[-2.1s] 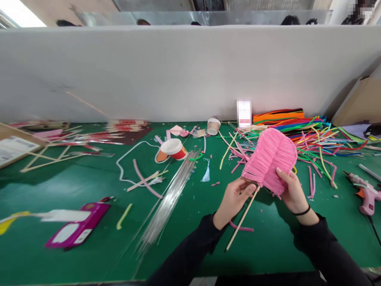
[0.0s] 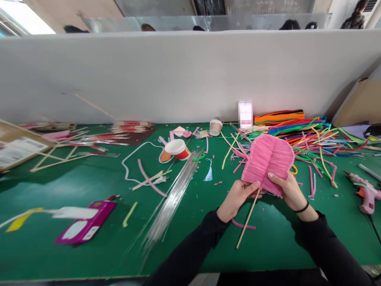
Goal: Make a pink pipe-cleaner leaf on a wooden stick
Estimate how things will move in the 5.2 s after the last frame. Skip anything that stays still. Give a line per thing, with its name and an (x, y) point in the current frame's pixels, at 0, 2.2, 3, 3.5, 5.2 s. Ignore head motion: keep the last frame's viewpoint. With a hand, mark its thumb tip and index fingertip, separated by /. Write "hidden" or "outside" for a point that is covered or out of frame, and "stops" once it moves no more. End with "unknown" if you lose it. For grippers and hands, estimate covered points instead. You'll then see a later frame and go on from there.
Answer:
pink pipe-cleaner leaf on wooden stick: (268, 164) (260, 183) (267, 176) (267, 177) (265, 174)
right hand: (269, 174)/(267, 167) (274, 168)/(272, 169) (281, 163)/(279, 164) (279, 163)/(277, 164) (281, 158)/(279, 156)

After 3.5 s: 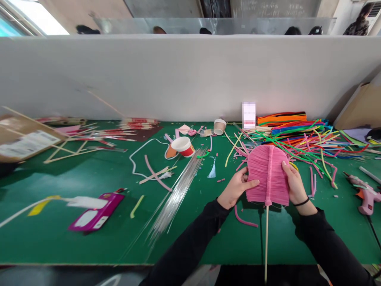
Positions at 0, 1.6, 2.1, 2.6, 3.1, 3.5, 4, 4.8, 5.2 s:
pink pipe-cleaner leaf on wooden stick: (268, 176) (267, 173) (262, 168) (259, 164) (254, 158) (253, 155) (255, 163) (259, 162) (256, 167)
left hand: (261, 182)/(258, 170) (261, 183)/(260, 172) (256, 176)/(256, 167) (250, 167)/(253, 164) (250, 167)/(254, 165) (254, 172)/(255, 168) (257, 168)/(257, 164) (260, 162)/(255, 154) (245, 154)/(246, 151)

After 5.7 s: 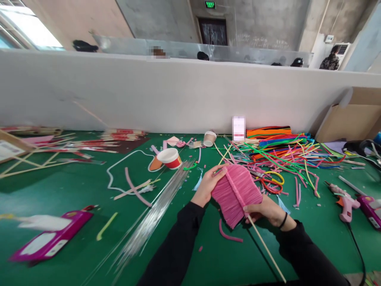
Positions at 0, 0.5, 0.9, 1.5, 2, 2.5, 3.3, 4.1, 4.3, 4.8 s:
pink pipe-cleaner leaf on wooden stick: (236, 195) (237, 192) (235, 175) (239, 161) (229, 160) (244, 161) (242, 161) (248, 163) (247, 162) (240, 159)
short pink pipe cleaner: hidden hidden hidden hidden (276, 162) (275, 159) (251, 184) (251, 185) (250, 185) (255, 189)
left hand: (228, 169)/(229, 165) (226, 168)/(226, 164) (213, 163)/(214, 160) (230, 198)/(233, 163) (243, 178)/(245, 181) (246, 180)/(243, 185) (242, 184)/(239, 188) (236, 176)/(242, 199) (235, 175)/(242, 195) (238, 176)/(238, 191)
right hand: (242, 210)/(245, 209) (243, 203)/(246, 206) (252, 199)/(253, 203) (255, 196)/(253, 190) (276, 165)/(275, 164) (277, 163)/(276, 164) (259, 190)/(253, 186) (256, 190)/(254, 185) (256, 190)/(254, 189) (264, 187)/(263, 187)

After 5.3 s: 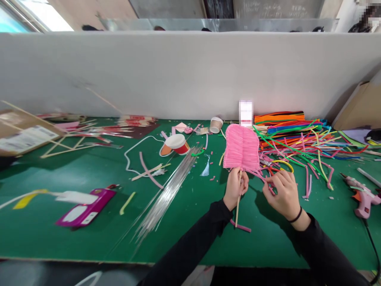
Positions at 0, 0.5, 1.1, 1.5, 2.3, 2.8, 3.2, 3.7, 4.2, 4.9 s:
pink pipe-cleaner leaf on wooden stick: (242, 149) (247, 149) (265, 151) (263, 148) (265, 148) (264, 147) (264, 149) (260, 148) (252, 146) (257, 148)
left hand: (242, 166)/(244, 179) (246, 169)/(246, 182) (254, 176)/(256, 164) (251, 176)/(257, 162) (252, 177)/(251, 161) (250, 172)/(245, 155) (254, 175)/(237, 152) (251, 171)/(237, 151) (244, 165)/(225, 148) (246, 166)/(229, 149)
right hand: (267, 181)/(267, 185) (261, 182)/(259, 182) (267, 177)/(265, 174) (265, 177)/(260, 182) (267, 177)/(267, 182) (263, 180)/(258, 177) (261, 182)/(257, 180) (265, 181)/(259, 177) (260, 179)/(255, 182) (259, 181)/(257, 183)

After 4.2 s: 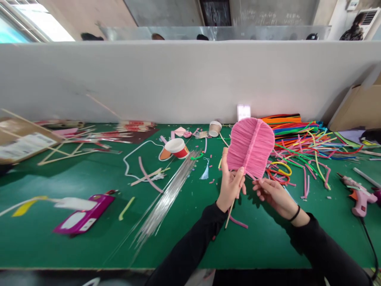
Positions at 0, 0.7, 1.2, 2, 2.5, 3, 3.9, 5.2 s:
pink pipe-cleaner leaf on wooden stick: (251, 148) (255, 150) (255, 149) (263, 153) (260, 158) (263, 163) stops
left hand: (243, 166)/(224, 151) (245, 168)/(228, 152) (241, 168)/(229, 152) (247, 172)/(242, 154) (251, 178)/(243, 190) (240, 178)/(241, 160) (254, 183)/(256, 168) (255, 182)/(261, 171)
right hand: (259, 180)/(254, 184) (258, 183)/(256, 185) (258, 184)/(259, 187) (255, 185)/(256, 183) (263, 175)/(261, 174) (271, 175)/(273, 175) (269, 185)/(267, 186) (266, 190)/(264, 191)

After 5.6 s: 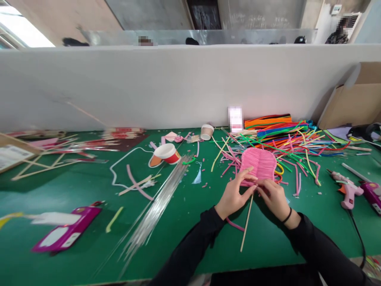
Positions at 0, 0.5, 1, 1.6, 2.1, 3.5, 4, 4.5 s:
left hand: (255, 186)/(253, 169) (245, 186)/(247, 167) (253, 184)/(249, 166) (256, 189)/(254, 169) (255, 188)/(255, 170) (254, 186)/(253, 171) (254, 183)/(253, 168) (241, 179)/(243, 167)
right hand: (258, 187)/(253, 186) (258, 185)/(257, 186) (255, 186)/(253, 187) (258, 183)/(257, 187) (258, 183)/(258, 187) (258, 189)/(254, 186) (258, 184)/(254, 185) (265, 180)/(268, 185)

